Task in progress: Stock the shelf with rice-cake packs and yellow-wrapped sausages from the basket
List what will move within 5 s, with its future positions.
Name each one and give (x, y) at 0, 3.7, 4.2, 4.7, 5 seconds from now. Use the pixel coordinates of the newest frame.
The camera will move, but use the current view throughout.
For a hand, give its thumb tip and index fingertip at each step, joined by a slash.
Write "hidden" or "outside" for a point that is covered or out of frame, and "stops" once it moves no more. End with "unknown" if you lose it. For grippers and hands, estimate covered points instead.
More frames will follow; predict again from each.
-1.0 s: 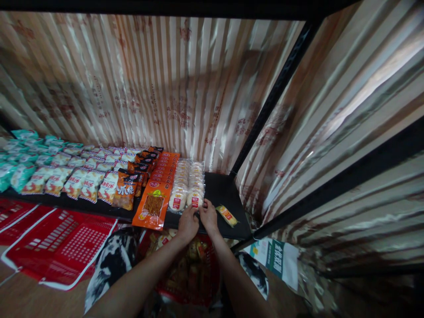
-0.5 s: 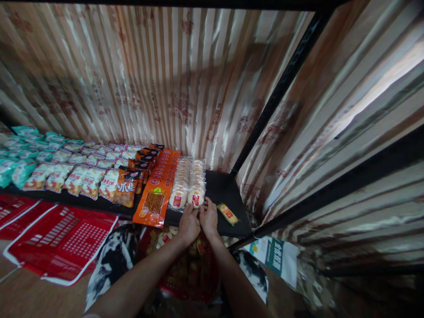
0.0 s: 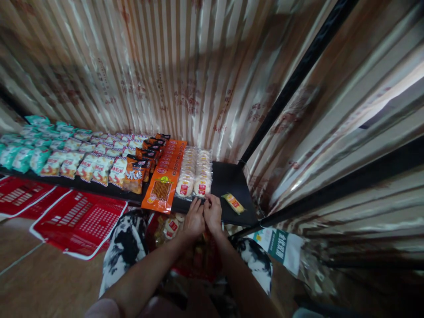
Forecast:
white rice-cake pack with red label: (172, 227) (184, 244) (189, 240) (190, 236) (191, 230)
left hand: (202, 215)/(205, 204) (183, 227)/(180, 235) (181, 237)/(180, 236) (181, 228)/(182, 230) (182, 223)/(183, 225)
right hand: (208, 201)/(204, 196) (186, 240)/(187, 230) (191, 233)/(194, 228) (195, 230)/(198, 224) (197, 228)/(199, 221)

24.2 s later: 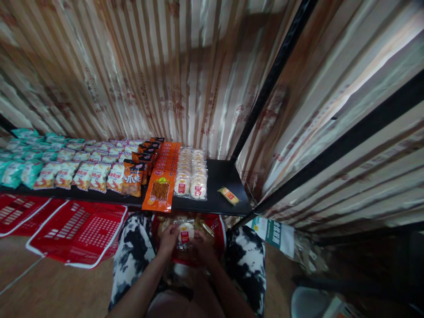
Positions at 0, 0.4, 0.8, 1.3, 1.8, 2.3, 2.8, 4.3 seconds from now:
white rice-cake pack with red label: (185, 233) (185, 227) (184, 213) (184, 197) (183, 192) stops
left hand: (179, 227)/(180, 228) (176, 223)/(176, 219) (174, 218)/(175, 209) (176, 211)/(180, 203) (180, 209)/(183, 200) (180, 209)/(183, 199) (179, 208)/(183, 199) (183, 209)/(186, 198)
right hand: (189, 236)/(189, 233) (190, 231)/(188, 227) (190, 217)/(188, 213) (190, 202)/(189, 199) (190, 197)/(189, 195) (190, 197)/(190, 191) (191, 198)/(191, 192) (201, 200)/(197, 190)

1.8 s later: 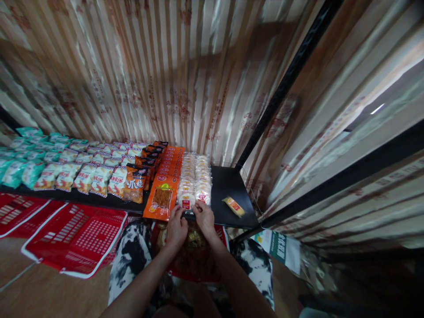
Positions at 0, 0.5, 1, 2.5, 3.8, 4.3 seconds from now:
left hand: (182, 220)/(186, 209) (182, 219)/(186, 208) (182, 218)/(186, 208) (185, 219)/(189, 207) (191, 197)/(190, 184) (188, 167)/(186, 160)
right hand: (193, 206)/(192, 204) (194, 206)/(193, 200) (194, 208)/(194, 200) (204, 210)/(200, 199) (206, 193)/(208, 183) (199, 168)/(199, 161)

